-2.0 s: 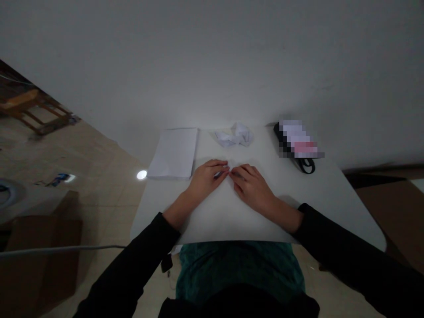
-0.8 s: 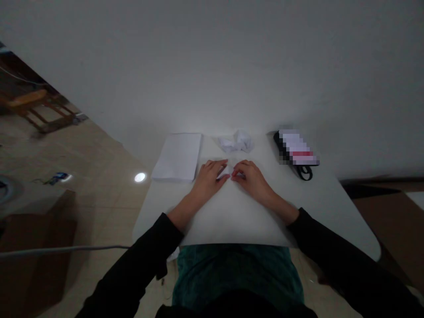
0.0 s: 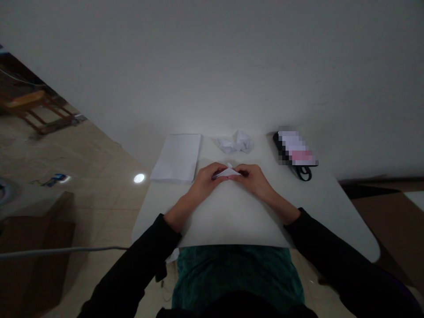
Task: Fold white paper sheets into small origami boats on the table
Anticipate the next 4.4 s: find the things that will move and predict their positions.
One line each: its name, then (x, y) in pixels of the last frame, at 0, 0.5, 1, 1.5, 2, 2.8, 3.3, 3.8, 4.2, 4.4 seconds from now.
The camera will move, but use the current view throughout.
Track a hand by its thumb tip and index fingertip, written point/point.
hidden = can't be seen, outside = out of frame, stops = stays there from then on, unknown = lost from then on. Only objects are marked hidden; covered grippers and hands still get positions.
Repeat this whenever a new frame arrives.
folded white paper: (229, 171) (232, 164) (232, 163) (233, 165) (227, 173) (232, 166) (227, 171) (238, 160) stops
left hand: (229, 177)/(229, 171) (227, 170)/(221, 162) (218, 161)/(218, 159) (223, 164)/(222, 164) (230, 171)/(228, 163) (209, 158)/(212, 153) (217, 162)/(216, 152) (240, 159)/(239, 148) (241, 165)/(238, 154) (239, 164)/(237, 153)
right hand: (228, 176)/(230, 176) (234, 168)/(233, 169) (235, 166)/(235, 167) (236, 168)/(238, 164) (232, 173)/(228, 173) (238, 166)/(236, 165) (231, 171)/(229, 171) (241, 162)/(238, 165) (241, 163)/(242, 161) (242, 163)/(246, 162)

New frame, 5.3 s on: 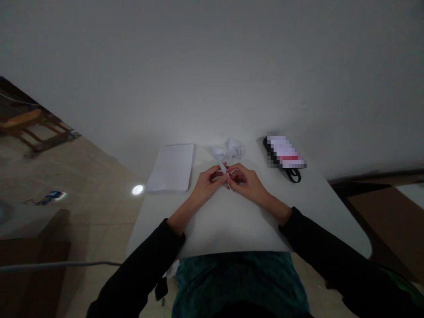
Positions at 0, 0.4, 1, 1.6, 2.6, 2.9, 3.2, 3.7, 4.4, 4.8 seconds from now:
folded white paper: (225, 172) (226, 173) (228, 174) (229, 176) (230, 176) (229, 175) (225, 175) (222, 168) (231, 177) (231, 179)
left hand: (230, 176)/(230, 166) (229, 176)/(230, 167) (229, 176)/(231, 169) (233, 181)/(235, 171) (226, 174)/(223, 167) (224, 172)/(226, 168) (218, 170)/(224, 167) (227, 174)/(217, 159) (231, 178)/(225, 167) (231, 179)/(227, 172)
right hand: (227, 181)/(227, 174) (227, 180)/(228, 173) (228, 180)/(229, 172) (231, 175)/(231, 171) (233, 173)/(232, 167) (233, 174)/(231, 168) (231, 177)/(227, 170) (229, 182)/(223, 173) (231, 172)/(233, 173) (231, 173)/(230, 172)

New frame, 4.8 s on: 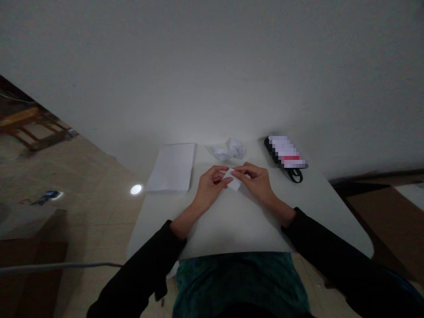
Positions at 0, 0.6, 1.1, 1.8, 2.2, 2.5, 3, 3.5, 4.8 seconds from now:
folded white paper: (233, 179) (234, 183) (229, 175) (230, 172) (229, 169) (227, 166) (227, 174) (227, 175) (228, 181)
left hand: (233, 179)/(229, 172) (234, 182)/(233, 173) (229, 175)/(227, 169) (227, 172)/(224, 172) (227, 173)/(223, 170) (227, 173)/(222, 168) (228, 175)/(226, 171) (231, 176)/(229, 174) (228, 183)/(228, 183)
right hand: (233, 173)/(232, 172) (233, 174)/(233, 175) (231, 172)/(231, 173) (232, 171)/(234, 178) (233, 170)/(235, 175) (232, 171)/(232, 180) (230, 175)/(233, 180) (231, 174)/(231, 173) (237, 179)/(236, 179)

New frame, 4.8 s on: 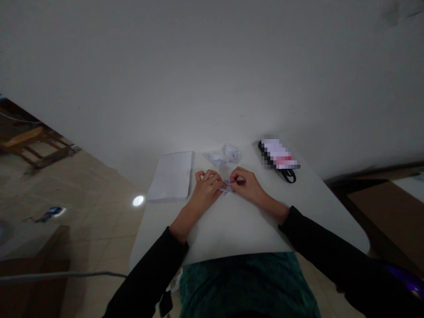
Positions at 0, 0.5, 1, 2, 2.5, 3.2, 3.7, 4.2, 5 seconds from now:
left hand: (225, 188)/(225, 188) (229, 188)/(224, 189) (228, 184)/(226, 185) (227, 185)/(225, 183) (223, 174)/(226, 173) (217, 170)/(226, 165) (213, 171)/(226, 162) (222, 173)/(227, 161) (221, 173)/(232, 164)
right hand: (233, 183)/(232, 184) (234, 186)/(236, 184) (233, 186)/(237, 184) (235, 185)/(233, 183) (223, 186)/(223, 188) (225, 181)/(221, 184) (223, 182)/(225, 185) (226, 182)/(227, 185) (229, 178)/(228, 177)

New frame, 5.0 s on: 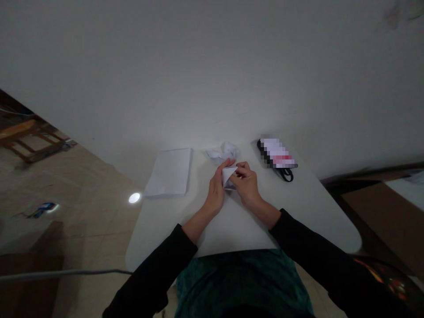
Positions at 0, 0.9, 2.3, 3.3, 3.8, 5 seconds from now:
folded white paper: (228, 177) (225, 177) (217, 178) (212, 178) (213, 175) (202, 167)
left hand: (220, 170)/(230, 161) (217, 169)/(225, 158) (216, 167)/(221, 165) (209, 168)/(216, 166) (208, 166)/(218, 168) (203, 171)/(202, 162)
right hand: (228, 175)/(226, 174) (224, 178)/(222, 180) (215, 184)/(217, 186) (211, 190)/(213, 191) (213, 188)/(213, 189) (211, 171)/(208, 173)

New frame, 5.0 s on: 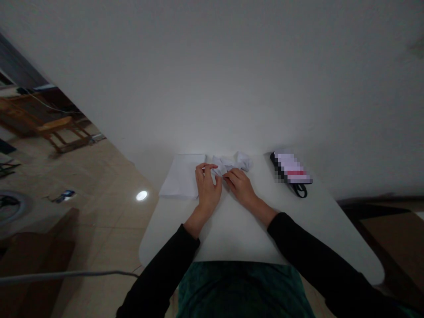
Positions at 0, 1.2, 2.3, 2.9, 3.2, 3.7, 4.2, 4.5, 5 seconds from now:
folded white paper: (217, 172) (224, 171) (232, 178) (233, 179) (232, 178) (229, 176) (230, 176) (232, 176) (228, 174)
left hand: (217, 176)/(217, 167) (218, 168)/(228, 169) (224, 171)/(235, 168) (227, 173)/(233, 163) (227, 173)/(236, 166) (227, 172)/(232, 173) (228, 172)/(234, 172) (230, 172)/(236, 172) (224, 169)/(235, 169)
right hand: (225, 178)/(221, 179) (222, 179)/(223, 176) (230, 173)/(231, 174) (232, 175)/(231, 178) (232, 173)/(231, 177) (228, 175)/(228, 177) (230, 174)/(229, 178) (229, 176)/(230, 179) (223, 180)/(226, 180)

